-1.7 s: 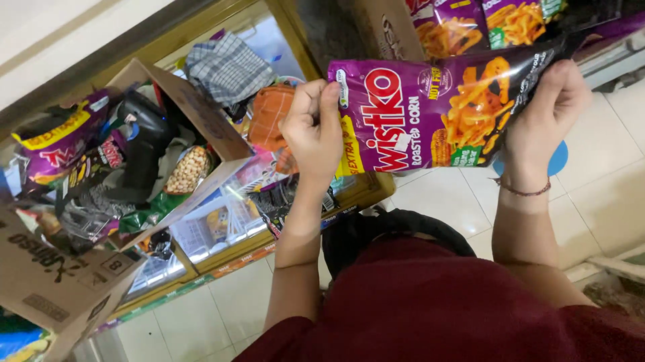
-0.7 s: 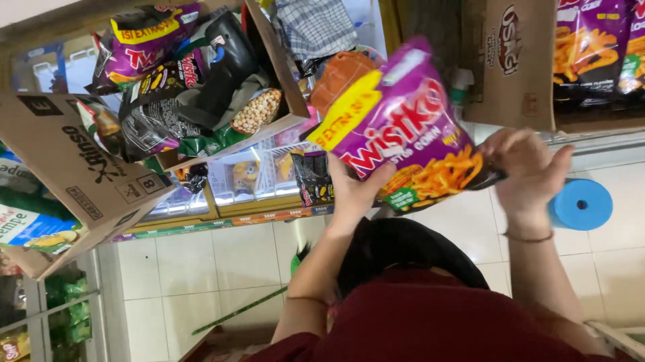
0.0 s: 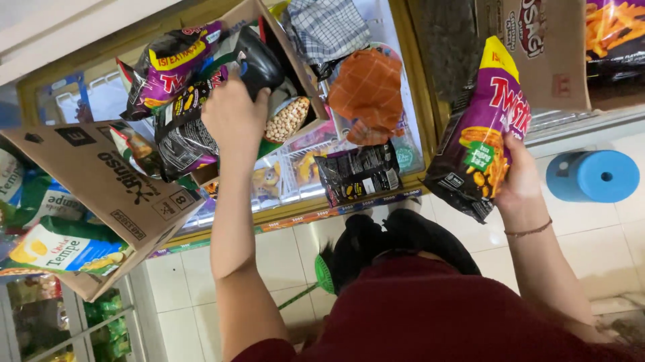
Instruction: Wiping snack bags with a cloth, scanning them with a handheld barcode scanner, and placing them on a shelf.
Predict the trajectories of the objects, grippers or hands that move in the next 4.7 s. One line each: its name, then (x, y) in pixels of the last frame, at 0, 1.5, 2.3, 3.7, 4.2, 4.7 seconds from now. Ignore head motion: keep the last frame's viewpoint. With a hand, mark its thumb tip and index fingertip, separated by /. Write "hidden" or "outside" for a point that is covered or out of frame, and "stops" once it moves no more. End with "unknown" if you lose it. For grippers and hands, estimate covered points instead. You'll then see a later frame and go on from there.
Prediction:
purple Twistko snack bag: (482, 131) (504, 141) (446, 137) (413, 172) (369, 192) (337, 202)
black handheld barcode scanner: (252, 66) (305, 24) (298, 37) stops
olive green cloth: (274, 101) (274, 101) (249, 104) (344, 171) (263, 190) (182, 199)
left hand: (268, 95)/(235, 74) (325, 29)/(295, 24) (241, 139)/(255, 107) (353, 188)/(340, 144) (334, 252)/(318, 182) (260, 192)/(244, 142)
right hand: (511, 134)/(491, 124) (549, 131)/(525, 118) (474, 129)/(465, 118) (422, 169)/(438, 148) (348, 203)/(382, 166) (330, 209)/(340, 179)

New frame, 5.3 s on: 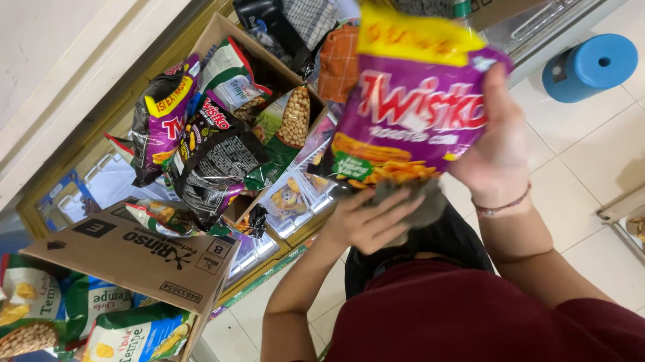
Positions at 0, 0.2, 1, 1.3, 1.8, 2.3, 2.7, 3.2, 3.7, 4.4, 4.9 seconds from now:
purple Twistko snack bag: (413, 106) (468, 80) (539, 36) (608, 16) outside outside outside outside outside outside (611, 10)
olive green cloth: (408, 206) (354, 174) outside outside hidden outside hidden hidden outside outside outside
orange checked cloth: (339, 65) (339, 65) (339, 65) (339, 65) (339, 65) (339, 65) (339, 65) (339, 65) (339, 65) (360, 30) outside
left hand: (406, 224)/(398, 210) (353, 199)/(357, 178) (517, 72)/(478, 17) (578, 21)/outside outside (594, 21)/outside (566, 5)/outside outside (461, 67)/(471, 55) (376, 30)/(362, 33) (612, 13)/outside
right hand: (503, 62)/(451, 37) (573, 39)/(514, 24) (559, 57)/(559, 8) (606, 31)/outside (613, 39)/outside outside outside outside outside outside (574, 16)/outside

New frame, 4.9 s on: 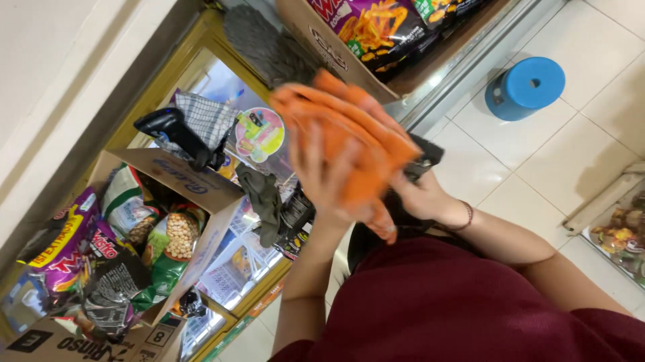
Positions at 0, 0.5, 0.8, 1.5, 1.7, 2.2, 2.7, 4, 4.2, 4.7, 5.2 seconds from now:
purple Twistko snack bag: (418, 156) (449, 123) (448, 115) (411, 118) (413, 103) (382, 182) (399, 177) (400, 109) (357, 104) (372, 81) (380, 72)
black handheld barcode scanner: (177, 133) (177, 133) (177, 133) (177, 133) (177, 133) (177, 133) (177, 133) (177, 133) (177, 133) (202, 128) (199, 129)
orange checked cloth: (348, 146) (366, 104) (339, 168) (406, 218) (382, 208) (302, 157) (323, 164) (318, 159) stops
left hand: (388, 194)/(364, 139) (423, 162)/(398, 109) (412, 192)/(334, 150) (393, 228)/(406, 232) (376, 227)/(382, 207) (340, 174)/(305, 128) (355, 200)/(306, 135) (381, 202)/(386, 184) (343, 176)/(304, 159) (251, 121)/(216, 118) (226, 130)/(195, 142)
right hand: (389, 166)/(380, 132) (441, 134)/(427, 114) (524, 115)/(467, 84) (448, 107)/(421, 89) (431, 117)/(422, 90) (363, 199)/(359, 137) (412, 175)/(392, 153) (520, 17)/(440, 10) (452, 97)/(417, 38) (412, 82)/(381, 80) (409, 63)/(380, 65)

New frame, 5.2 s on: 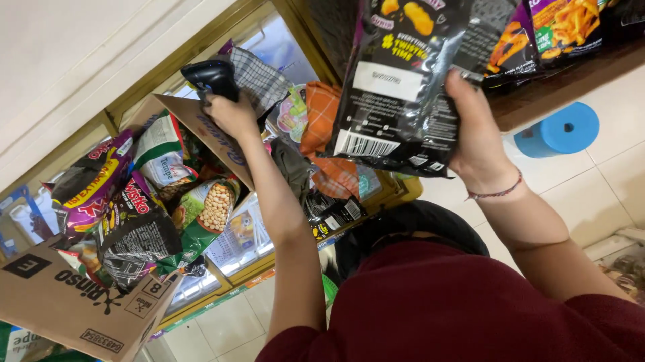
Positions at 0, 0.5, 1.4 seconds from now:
purple Twistko snack bag: (418, 75) (438, 55) (441, 65)
black handheld barcode scanner: (217, 83) (288, 156) (322, 137)
left hand: (242, 91)/(209, 95) (300, 199)/(277, 166) (334, 152)/(307, 133)
right hand: (451, 75)/(420, 68) (486, 38)/(460, 24) (477, 48)/(481, 28)

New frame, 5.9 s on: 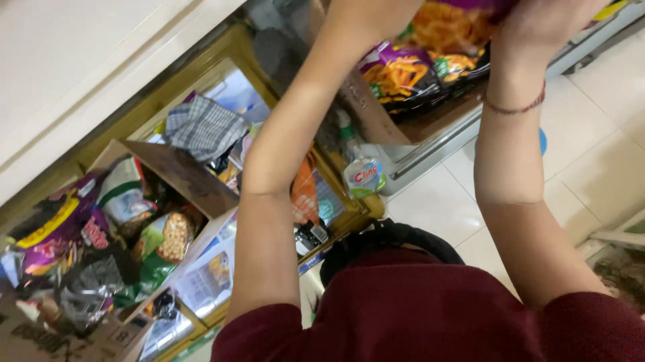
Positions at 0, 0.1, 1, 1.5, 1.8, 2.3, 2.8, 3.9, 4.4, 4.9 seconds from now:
purple Twistko snack bag: hidden (430, 49) (372, 138) (349, 169) (390, 148) (355, 195) (303, 266) (218, 288) (187, 273) (249, 230)
olive green cloth: hidden hidden (259, 179) (293, 164) (336, 182) (289, 194) (244, 259) (157, 277) (215, 281) (213, 333)

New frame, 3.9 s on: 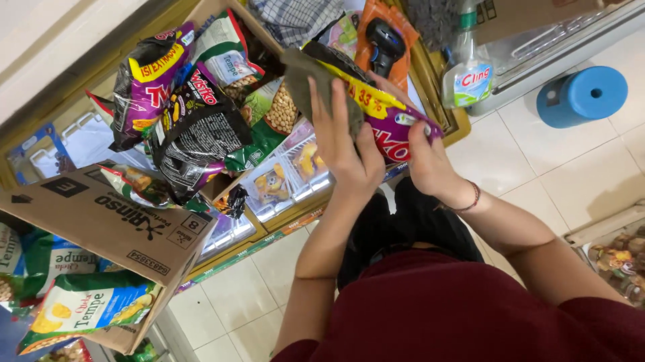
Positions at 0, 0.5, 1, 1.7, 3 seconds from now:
purple Twistko snack bag: (383, 113) (342, 99) (401, 72) (399, 103) (496, 12)
olive green cloth: (317, 90) (377, 109) (342, 181) (332, 159) (434, 28)
left hand: (368, 124)/(335, 86) (402, 152)/(404, 110) (337, 193)/(325, 156) (344, 178)/(325, 126) (453, 73)/(395, 29)
right hand: (412, 118)/(379, 82) (425, 61)/(375, 42) (489, 41)/(432, 31) (419, 99)/(417, 73) (531, 5)/outside

